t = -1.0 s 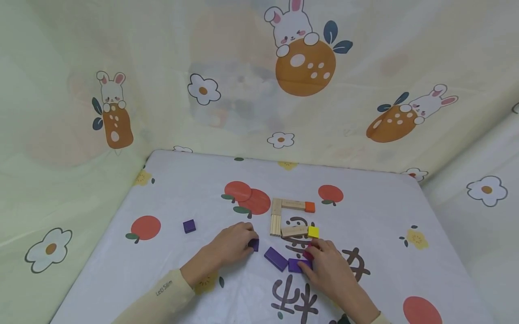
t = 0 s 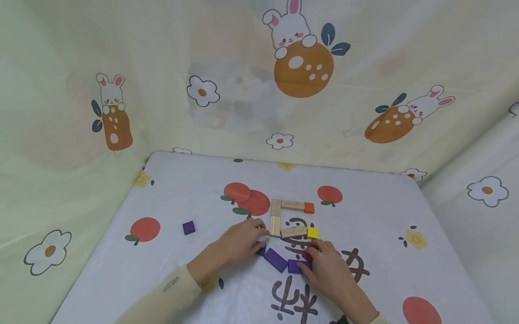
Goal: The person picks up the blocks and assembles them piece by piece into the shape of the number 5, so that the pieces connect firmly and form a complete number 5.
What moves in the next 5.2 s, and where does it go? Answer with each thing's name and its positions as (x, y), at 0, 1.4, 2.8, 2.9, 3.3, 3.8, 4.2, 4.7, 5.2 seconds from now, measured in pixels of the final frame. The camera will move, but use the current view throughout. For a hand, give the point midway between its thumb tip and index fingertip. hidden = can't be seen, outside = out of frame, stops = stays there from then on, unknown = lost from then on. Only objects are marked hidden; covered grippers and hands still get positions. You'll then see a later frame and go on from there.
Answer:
left hand: (275, 237) (294, 230) stops
right hand: (308, 257) (308, 256) (315, 252) (315, 252) (315, 253) (317, 254) (310, 260) (305, 266) (306, 268)

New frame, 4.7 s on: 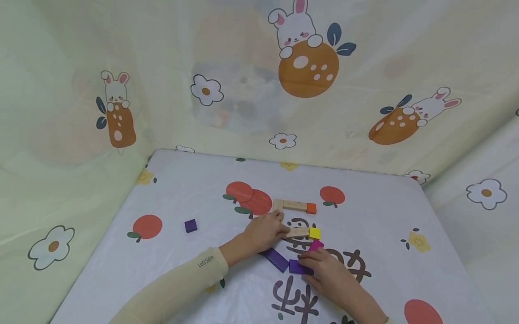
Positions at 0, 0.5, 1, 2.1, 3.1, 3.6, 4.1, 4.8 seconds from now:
left hand: (295, 230) (296, 230) (296, 230) (295, 231) (295, 229) (294, 231) (294, 225) (271, 245)
right hand: (306, 267) (307, 268) (298, 264) (287, 267) (270, 251) (280, 254) (294, 264) (291, 266)

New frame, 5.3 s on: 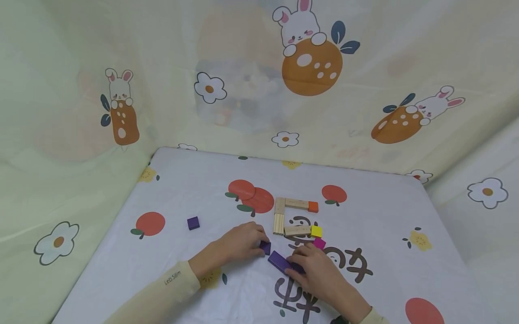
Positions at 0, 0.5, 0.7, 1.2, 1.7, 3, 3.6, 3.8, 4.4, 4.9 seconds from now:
small purple cube: (193, 223) (193, 223) (193, 223) (193, 223) (195, 222) (251, 247) (252, 249) stops
left hand: (275, 246) (275, 248) (275, 249) (260, 224) (205, 220) (263, 247) (265, 248) (269, 249) (273, 252) (263, 245)

